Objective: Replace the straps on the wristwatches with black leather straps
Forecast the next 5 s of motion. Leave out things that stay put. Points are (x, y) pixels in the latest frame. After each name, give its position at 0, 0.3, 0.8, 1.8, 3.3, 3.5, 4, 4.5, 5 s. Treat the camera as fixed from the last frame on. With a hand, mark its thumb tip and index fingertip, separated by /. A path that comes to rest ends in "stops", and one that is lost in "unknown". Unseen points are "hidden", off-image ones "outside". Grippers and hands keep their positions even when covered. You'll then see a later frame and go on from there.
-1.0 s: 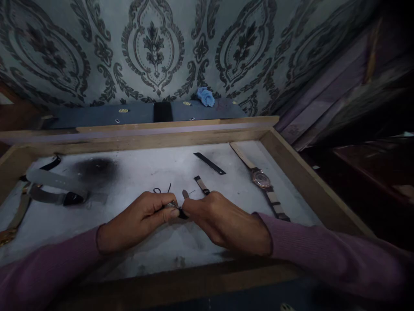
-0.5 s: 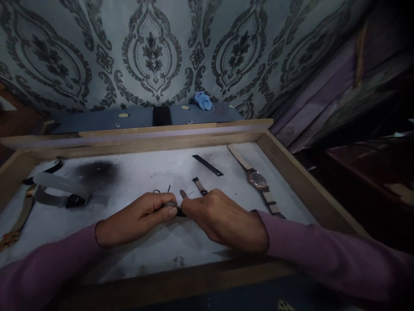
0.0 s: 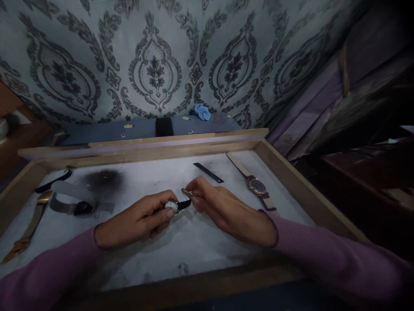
small silver wristwatch with black strap: (174, 206) (174, 205) (176, 204) (175, 205) (177, 214) (178, 216) (176, 211) (178, 217) (177, 210)
thin metal pin: (188, 193) (191, 190) (184, 199) (190, 204) hidden hidden hidden hidden hidden
left hand: (179, 211)/(178, 217) (179, 209)/(175, 218) (181, 207)/(180, 218) (181, 206)/(176, 219) (182, 218)/(174, 233) (184, 220)/(173, 234) (180, 215)/(174, 229) (184, 220)/(174, 236) (181, 214)/(177, 228)
right hand: (194, 198)/(188, 195) (187, 192)/(196, 200) (184, 201)/(193, 217) (185, 209)/(194, 221) (190, 218)/(198, 232) (194, 219)/(196, 230) (186, 212)/(196, 222) (193, 214)/(195, 224) (186, 212)/(193, 219)

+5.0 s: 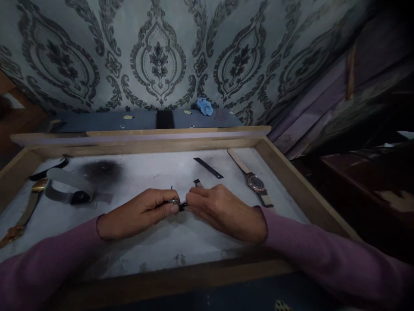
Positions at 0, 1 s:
left hand: (181, 207)/(176, 220) (179, 200)/(176, 207)
right hand: (186, 205)/(193, 213) (191, 180)/(198, 190)

